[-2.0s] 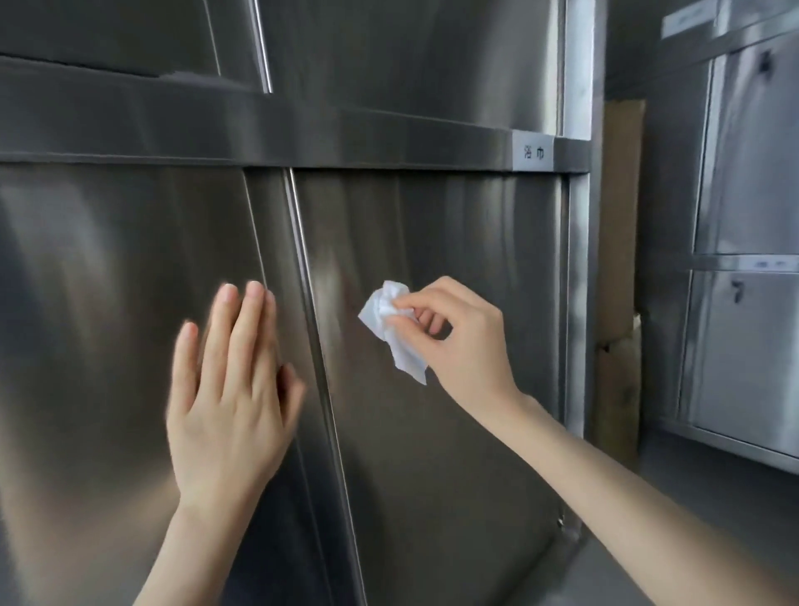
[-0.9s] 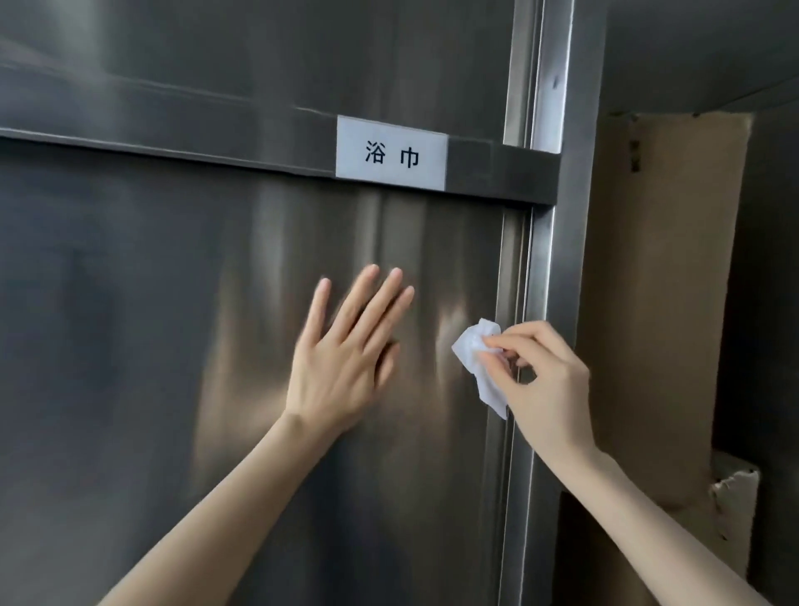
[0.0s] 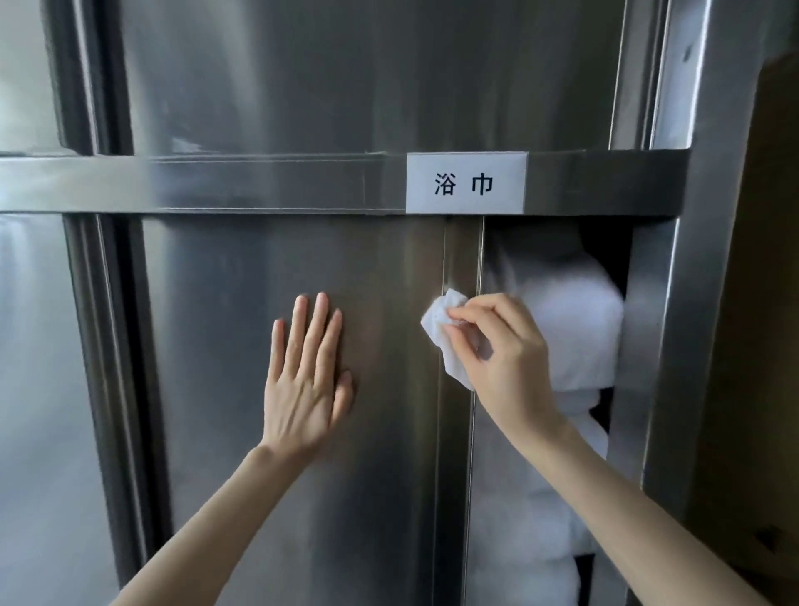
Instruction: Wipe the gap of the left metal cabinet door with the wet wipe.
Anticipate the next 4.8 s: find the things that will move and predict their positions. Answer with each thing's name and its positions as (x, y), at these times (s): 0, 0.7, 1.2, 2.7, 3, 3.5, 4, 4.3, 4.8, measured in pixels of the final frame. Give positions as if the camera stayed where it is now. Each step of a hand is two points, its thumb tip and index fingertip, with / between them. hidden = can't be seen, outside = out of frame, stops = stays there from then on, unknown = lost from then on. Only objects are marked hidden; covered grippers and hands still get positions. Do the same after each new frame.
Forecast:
white wet wipe: (442, 325) (451, 293) (448, 240) (438, 428) (434, 535) (432, 581) outside outside outside
steel sliding cabinet door: (306, 462) (286, 448) (289, 442) (315, 404) (319, 413) (327, 454) (325, 481) (326, 483) (318, 511)
left hand: (340, 362)/(331, 305) (373, 383)/(388, 333) (381, 382)/(390, 331) (377, 462)/(401, 415) (380, 474)/(395, 423) (375, 509)/(383, 460) (383, 553)/(391, 508) (380, 553)/(390, 507) (372, 599)/(380, 556)
right hand: (461, 316)/(460, 314) (479, 295)/(463, 297) (474, 230)/(462, 238) (457, 419)/(451, 430) (444, 533)/(440, 531) (446, 580)/(439, 579) outside outside outside

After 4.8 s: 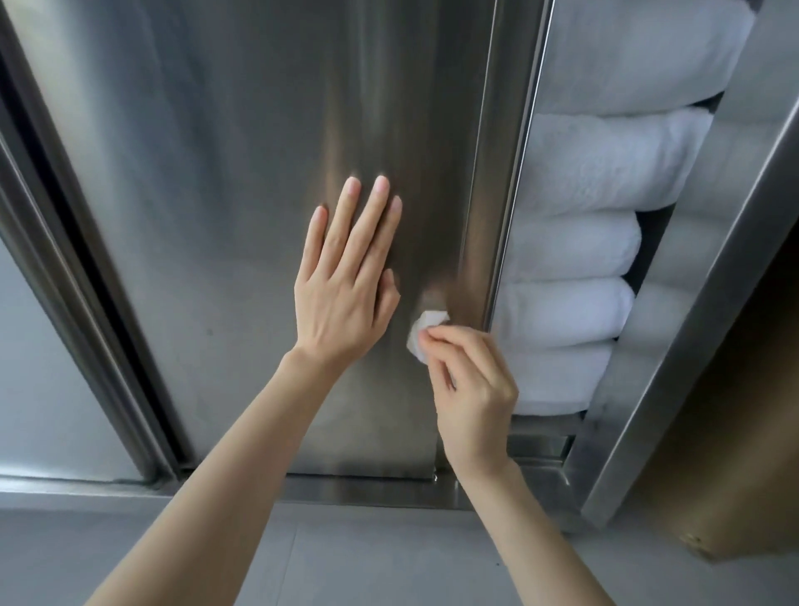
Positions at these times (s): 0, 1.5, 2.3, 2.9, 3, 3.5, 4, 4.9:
white wet wipe: (421, 332) (435, 457) (486, 315) (468, 357) (465, 379) (448, 460) (474, 331) outside
steel sliding cabinet door: (293, 131) (307, 169) (274, 81) (268, 108) (277, 118) (295, 157) (277, 108) (257, 38)
left hand: (379, 259)/(391, 191) (370, 380)/(379, 321) (385, 331)/(406, 255) (419, 314)/(420, 222) (409, 361)/(420, 281) (379, 450)/(407, 388) (369, 389)/(389, 315) (430, 267)/(447, 149)
right hand: (438, 335)/(428, 336) (443, 467)/(442, 461) (511, 313)/(505, 310) (478, 368)/(479, 362) (476, 388)/(477, 385) (461, 482)/(460, 479) (486, 337)/(488, 333) outside

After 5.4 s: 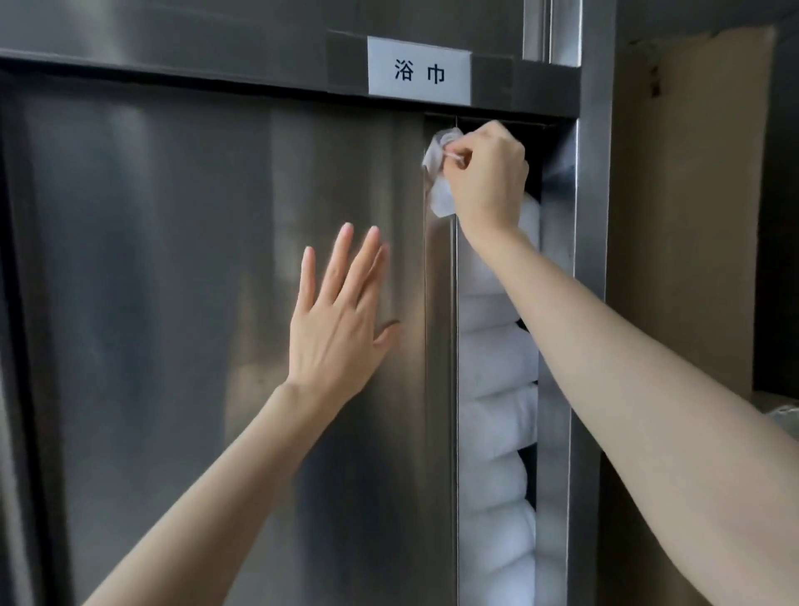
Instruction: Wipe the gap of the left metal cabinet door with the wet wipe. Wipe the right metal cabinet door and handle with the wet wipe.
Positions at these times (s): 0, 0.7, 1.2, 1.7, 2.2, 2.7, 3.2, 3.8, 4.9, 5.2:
white wet wipe: (437, 172) (586, 335) (614, 352) (705, 186) outside outside outside outside outside outside
steel sliding cabinet door: (243, 394) (310, 385) (366, 388) (457, 231) hidden hidden hidden hidden hidden hidden
left hand: (395, 323)/(374, 248) (461, 319)/(437, 242) (519, 312)/(487, 237) (586, 236)/(584, 206) outside outside outside outside outside outside
right hand: (465, 153)/(452, 154) (599, 324)/(594, 322) (632, 338)/(625, 334) (722, 154)/(711, 170) outside outside outside outside outside outside

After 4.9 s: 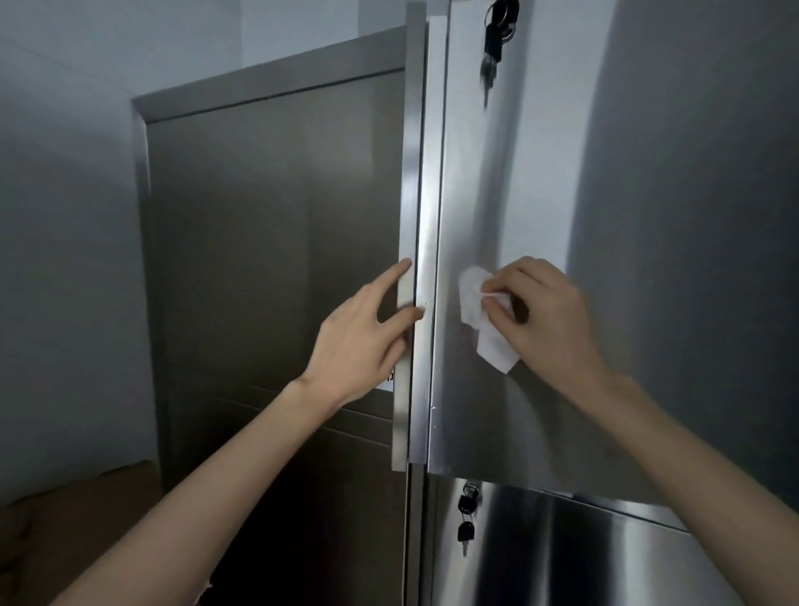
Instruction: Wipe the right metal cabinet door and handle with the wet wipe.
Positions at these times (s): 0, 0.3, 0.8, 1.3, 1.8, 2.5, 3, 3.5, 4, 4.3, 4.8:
white wet wipe: (481, 316) (467, 289) (458, 244) (492, 165) outside outside outside outside outside outside (536, 439)
steel hinged cabinet door with handle: (612, 237) (626, 256) (661, 265) (704, 288) (727, 305) outside outside (785, 290) outside (796, 303) outside
left hand: (398, 332)/(416, 310) (402, 236)/(385, 202) (409, 237)/(419, 235) (454, 160)/(447, 67) (503, 141)/(486, 11) (577, 106)/outside (567, 172)/(547, 16) (547, 176)/(516, 44) (562, 193)/outside (548, 239)/(501, 52) (491, 401)/(454, 241)
right hand: (491, 295)/(490, 293) (479, 263)/(474, 258) (478, 226)/(472, 215) (506, 155)/(498, 144) outside outside outside outside outside outside (561, 386)/(544, 393)

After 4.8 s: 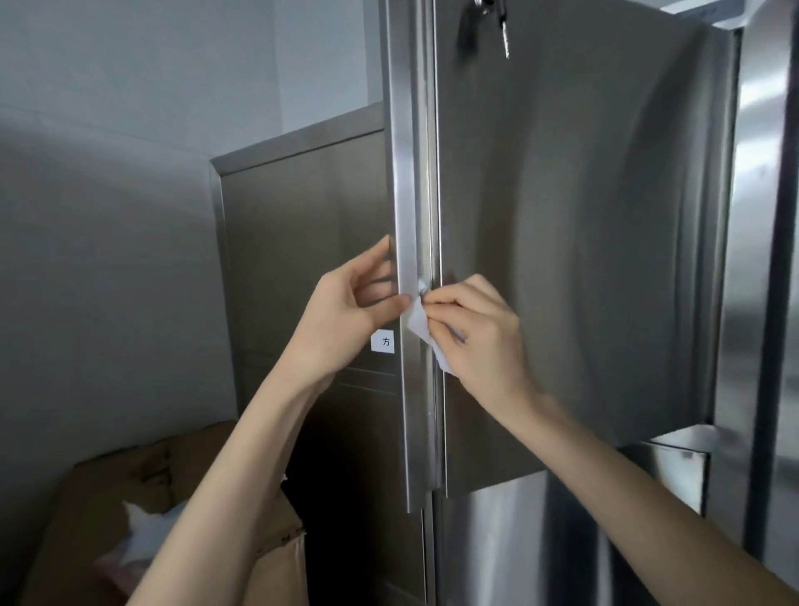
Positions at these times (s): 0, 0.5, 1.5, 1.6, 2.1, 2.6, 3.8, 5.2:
white wet wipe: (423, 325) (425, 389) (405, 409) (402, 416) (406, 420) (407, 462) (437, 492) (441, 439)
steel hinged cabinet door with handle: (574, 237) (549, 240) (532, 264) (527, 268) (526, 273) (531, 264) (545, 268) (546, 265)
left hand: (400, 308)/(387, 245) (404, 410)/(397, 351) (395, 448)/(402, 400) (392, 462)/(402, 412) (397, 479)/(399, 416) (391, 306)/(395, 289) (403, 302)/(402, 300) (413, 303)/(404, 296)
right hand: (435, 303)/(424, 304) (451, 366)/(436, 367) (417, 413)/(417, 398) (415, 422)/(413, 408) (416, 415)/(413, 409) (413, 461)/(416, 456) (449, 484)/(448, 480) (445, 433)/(443, 421)

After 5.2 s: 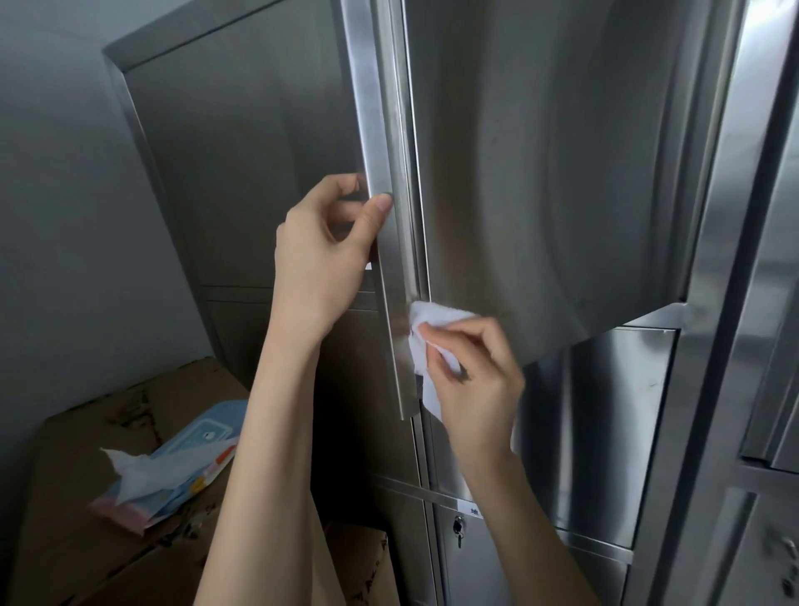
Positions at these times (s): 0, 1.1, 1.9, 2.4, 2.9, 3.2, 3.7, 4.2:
white wet wipe: (429, 344) (399, 349) (470, 383) (449, 331) (465, 318) (474, 319) (461, 353) (468, 369)
steel hinged cabinet door with handle: (549, 119) (563, 113) (526, 141) (497, 126) (514, 123) (518, 126) (501, 163) (501, 163)
left hand: (386, 191)/(374, 188) (387, 193)/(378, 190) (352, 204)/(344, 198) (355, 199)/(345, 184) (381, 192)/(362, 194) (385, 189)/(360, 196) (400, 331)/(389, 324) (413, 334)/(395, 328)
right hand: (433, 338)/(430, 325) (407, 363)/(405, 351) (481, 377)/(477, 371) (459, 329)/(455, 320) (472, 313)/(469, 309) (483, 318)/(478, 308) (469, 353)/(464, 343) (476, 365)/(473, 357)

